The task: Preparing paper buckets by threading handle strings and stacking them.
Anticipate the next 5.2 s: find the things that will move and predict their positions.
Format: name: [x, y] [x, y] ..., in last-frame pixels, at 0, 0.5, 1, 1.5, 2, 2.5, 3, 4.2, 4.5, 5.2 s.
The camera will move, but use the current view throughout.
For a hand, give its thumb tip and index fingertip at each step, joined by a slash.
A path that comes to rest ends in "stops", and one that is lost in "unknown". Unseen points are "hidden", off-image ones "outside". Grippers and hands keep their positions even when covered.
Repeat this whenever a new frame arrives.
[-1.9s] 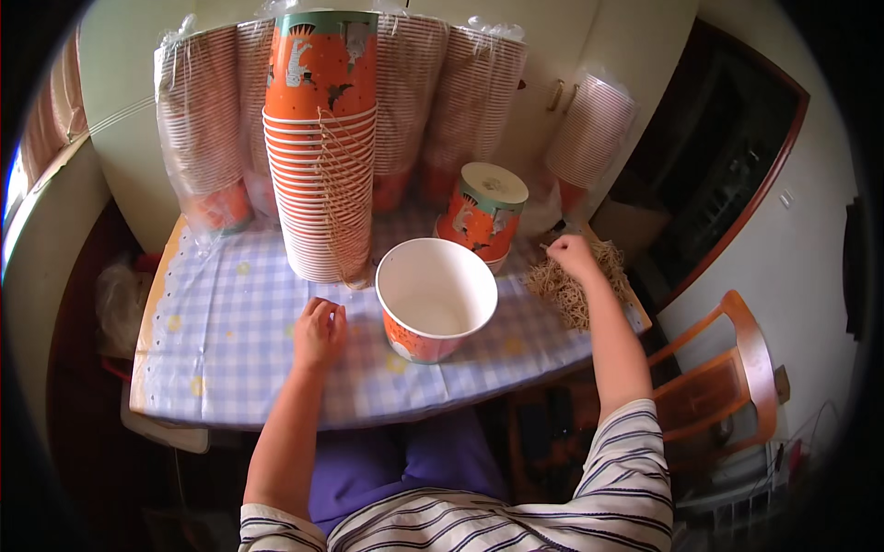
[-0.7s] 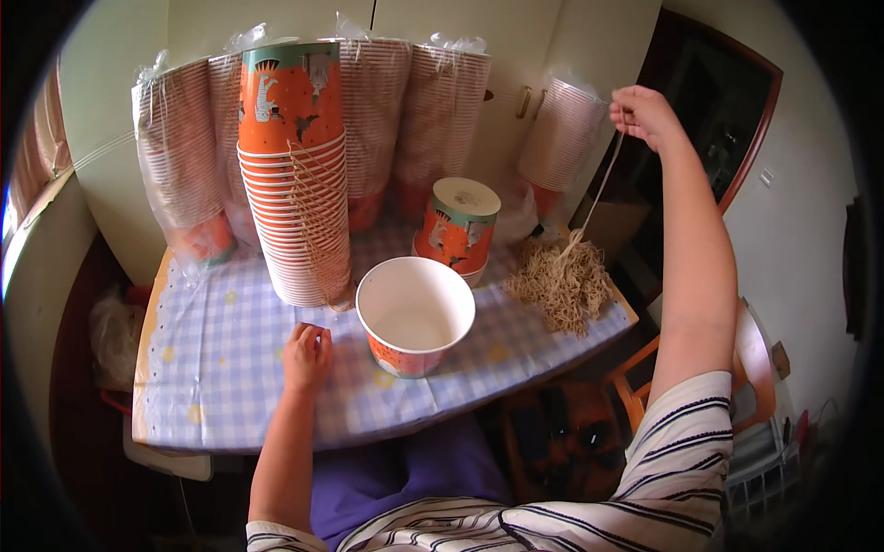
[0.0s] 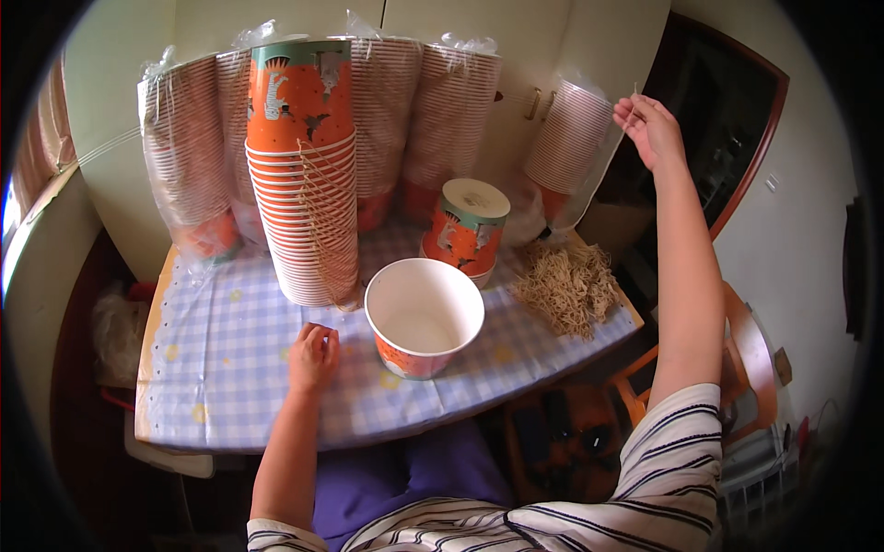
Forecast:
tan handle string: [604, 179] [478, 323] [427, 389] [431, 414] [431, 410] [406, 310] [373, 285] [377, 277] stops
left hand: [332, 333]/[330, 336] [323, 331]/[326, 329] [420, 394]/[425, 392] [422, 419]/[421, 413] [425, 418]/[425, 410] [393, 317]/[396, 307] [355, 284]/[359, 278] [369, 284]/[375, 283] stops
right hand: [634, 93]/[628, 94] [468, 304]/[467, 303] [443, 388]/[437, 381] [440, 416]/[437, 408] [441, 412]/[441, 407] [416, 311]/[419, 304] [392, 282]/[394, 284] stops

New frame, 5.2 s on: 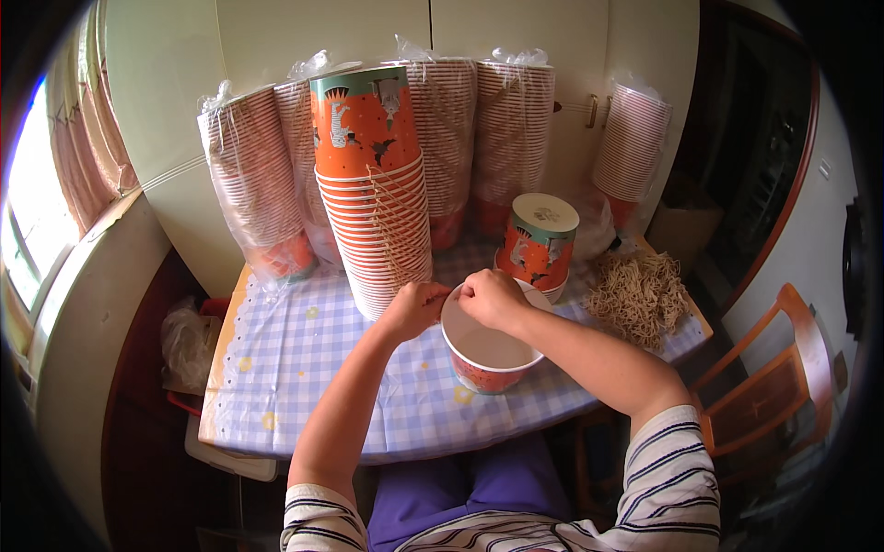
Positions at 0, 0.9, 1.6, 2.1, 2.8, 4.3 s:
orange paper bucket with white interior: [493, 338] [490, 330] [453, 319] [443, 322] [440, 325] [437, 330]
tan handle string: [453, 294] [462, 339] [436, 372] [433, 374] [433, 383] [430, 388]
left hand: [448, 300]/[452, 296] [416, 332]/[423, 338] [440, 404]/[443, 403] [432, 378]/[431, 380] [428, 386]/[433, 390] [428, 397]/[419, 384]
right hand: [463, 298]/[465, 299] [483, 388]/[479, 378] [444, 390]/[443, 387] [436, 402]/[436, 402] [451, 402]/[453, 397] [450, 402]/[455, 398]

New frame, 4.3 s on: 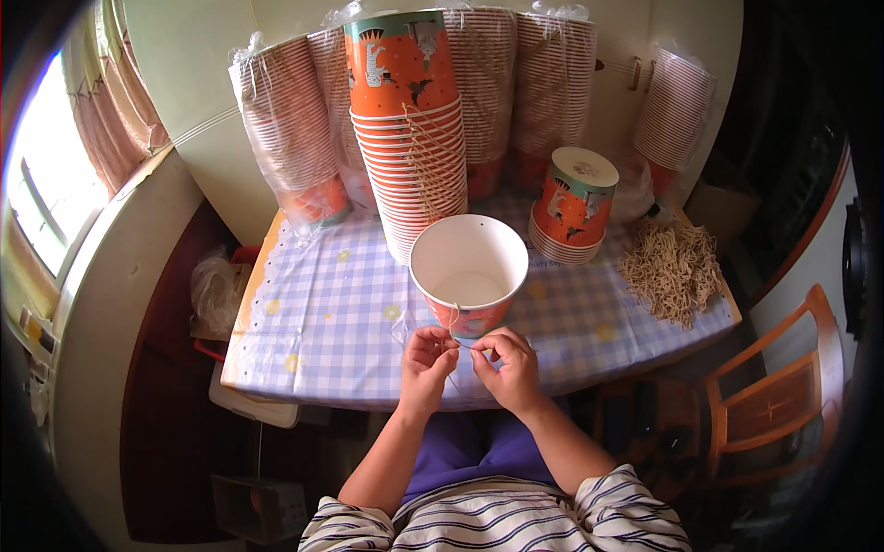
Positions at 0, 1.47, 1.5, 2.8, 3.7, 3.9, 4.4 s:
left hand: [454, 345]/[446, 330] [445, 325]/[446, 329] [445, 325]/[446, 328] [455, 331]/[455, 333] [451, 343]/[450, 328] stops
right hand: [476, 352]/[482, 348] [459, 322]/[456, 320] [459, 321]/[455, 320] [463, 324]/[457, 325] stops

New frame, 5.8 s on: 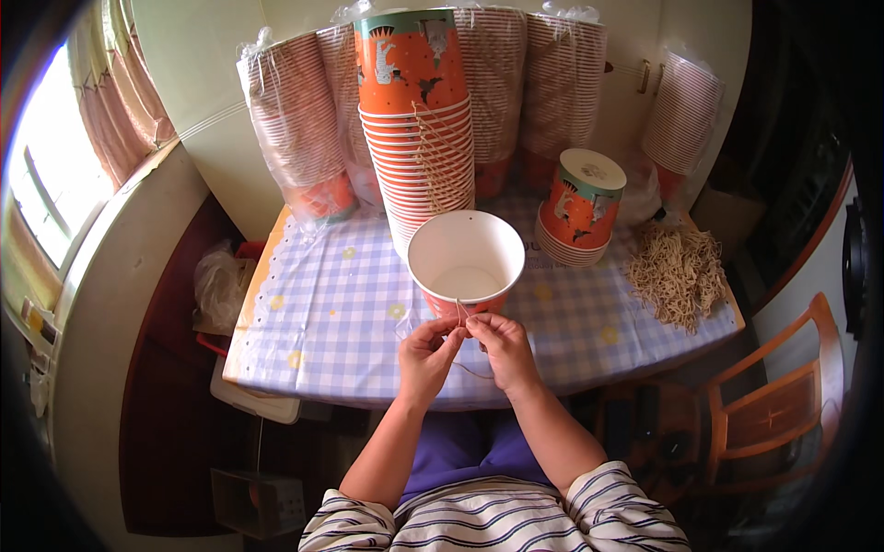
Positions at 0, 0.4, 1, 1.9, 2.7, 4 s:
left hand: [460, 331]/[458, 321] [450, 329]/[452, 324] [455, 328]/[455, 332] [432, 327]/[444, 327] [443, 335]/[447, 335] [434, 332]/[440, 334]

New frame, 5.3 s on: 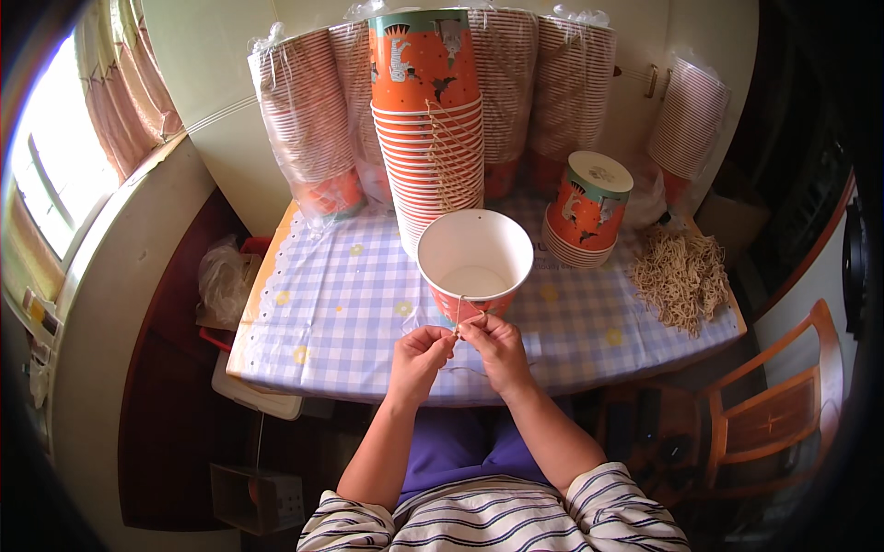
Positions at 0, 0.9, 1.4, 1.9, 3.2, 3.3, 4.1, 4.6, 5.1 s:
tan handle string: [457, 330] [458, 329] [458, 333] [457, 339] [472, 343] [472, 342] [479, 374] stops
left hand: [450, 335]/[452, 338] [450, 335]/[452, 338] [452, 345]/[457, 345] [452, 358]/[456, 359] [476, 391]/[474, 389] [475, 390]/[473, 385] [485, 308]/[495, 289] stops
right hand: [464, 324]/[459, 329] [466, 321]/[461, 328] [473, 323]/[466, 325] [456, 350]/[453, 350] [470, 301]/[468, 315] [474, 303]/[468, 314] [495, 311]/[490, 317] [493, 311]/[485, 321] [492, 312]/[484, 322]

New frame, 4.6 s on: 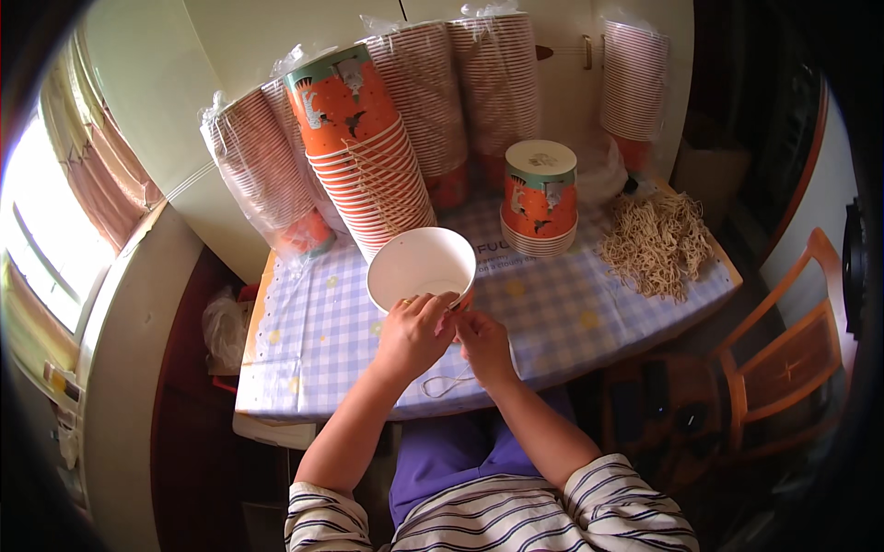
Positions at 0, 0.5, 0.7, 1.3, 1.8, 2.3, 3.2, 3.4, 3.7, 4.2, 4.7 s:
orange paper bucket with white interior: [421, 273] [421, 273] [420, 273] [420, 275] [423, 285] [430, 291] stops
tan handle string: [452, 378] [452, 378] [452, 378] [451, 379] [470, 334] [506, 335] [465, 373] [466, 375] [468, 371] [483, 367] [467, 357]
left hand: [448, 318]/[452, 297] [447, 316]/[451, 297] [446, 314]/[449, 293] [447, 318]/[446, 292] [475, 394]/[486, 374] [393, 411]/[403, 423] [429, 382]/[451, 393] [439, 386]/[458, 397] [447, 399]/[455, 403] [444, 409]/[447, 409] [430, 408]/[429, 401]
right hand: [455, 317]/[450, 327] [455, 318]/[451, 329] [455, 318]/[451, 327] [454, 318]/[450, 326] [479, 344]/[462, 357] [524, 299]/[512, 309] [460, 387]/[454, 381] [464, 391]/[457, 384] [459, 401]/[453, 392] [457, 409]/[456, 403] [449, 404]/[446, 396]

